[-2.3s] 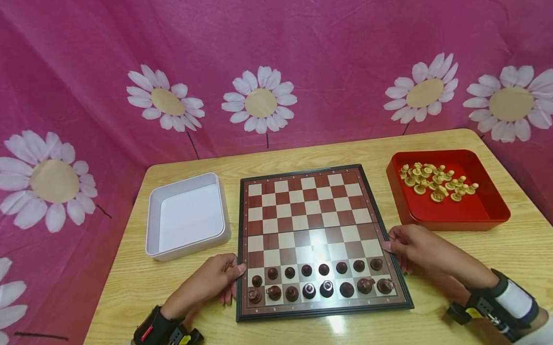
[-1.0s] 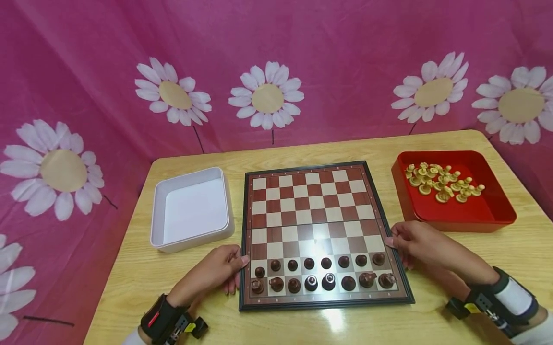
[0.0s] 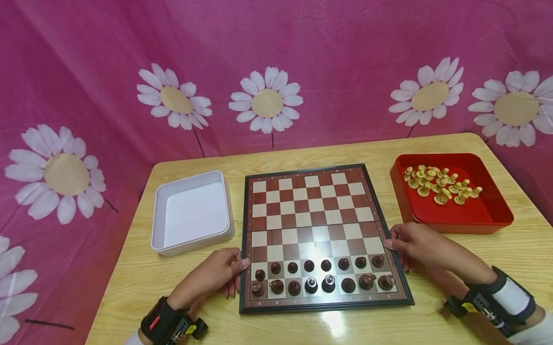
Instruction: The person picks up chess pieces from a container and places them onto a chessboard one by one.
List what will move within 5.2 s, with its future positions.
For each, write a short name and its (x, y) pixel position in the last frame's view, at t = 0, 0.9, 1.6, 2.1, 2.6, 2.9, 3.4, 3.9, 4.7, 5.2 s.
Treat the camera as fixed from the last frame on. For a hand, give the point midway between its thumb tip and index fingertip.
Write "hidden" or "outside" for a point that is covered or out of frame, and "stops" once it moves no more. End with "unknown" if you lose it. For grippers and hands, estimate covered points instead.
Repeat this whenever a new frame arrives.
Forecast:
left hand: (252, 262) (249, 261) (265, 273) (265, 272) (263, 269) (263, 267) (264, 268) (265, 266) (251, 272) (253, 275)

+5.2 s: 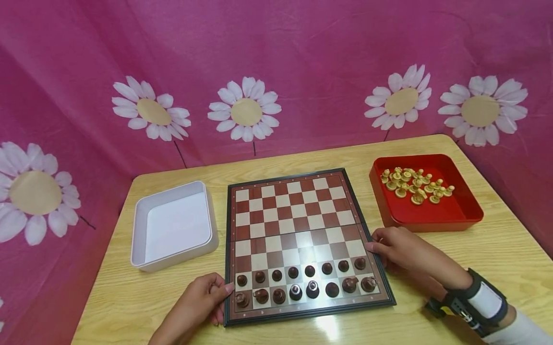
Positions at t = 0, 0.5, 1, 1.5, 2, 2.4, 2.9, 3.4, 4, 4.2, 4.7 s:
cream-gold rook: hidden hidden hidden hidden hidden hidden hidden hidden (414, 186) (413, 180) (392, 164)
right hand: (366, 247) (366, 248) (375, 243) (393, 203) (401, 188) (398, 189) (397, 190) (397, 191) (402, 189) (407, 181) (387, 165)

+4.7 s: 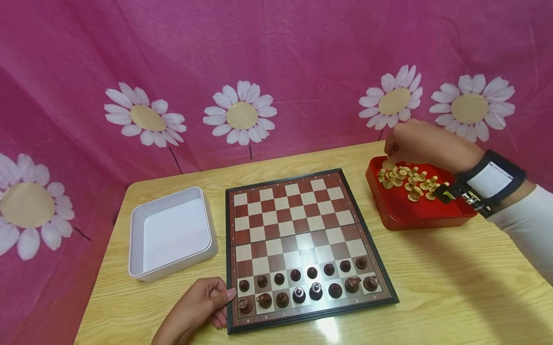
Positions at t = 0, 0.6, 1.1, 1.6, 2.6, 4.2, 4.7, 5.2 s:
cream-gold rook: (389, 162) (344, 164) (333, 178) stops
right hand: (384, 163) (342, 167) (333, 175) (331, 179) (330, 178) (330, 178) (345, 167) (366, 161)

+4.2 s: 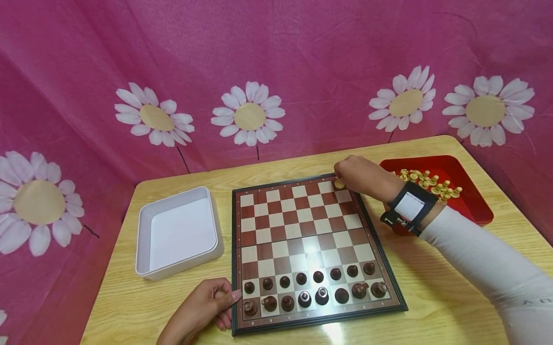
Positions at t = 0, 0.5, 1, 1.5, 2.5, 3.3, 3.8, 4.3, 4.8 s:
cream-gold knight: hidden hidden (426, 198) (426, 198) (425, 198) (424, 198) (422, 195) (408, 191) (379, 188)
right hand: (339, 180) (353, 169) (376, 164) (400, 161) (416, 200) (417, 197) (417, 194) (403, 186) (377, 184)

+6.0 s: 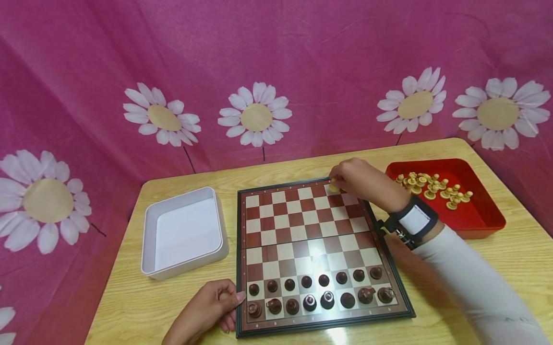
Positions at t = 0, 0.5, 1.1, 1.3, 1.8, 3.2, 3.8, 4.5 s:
right hand: (333, 184) (330, 183) (330, 183) (330, 182) (330, 182) (334, 180) (381, 171) (426, 175)

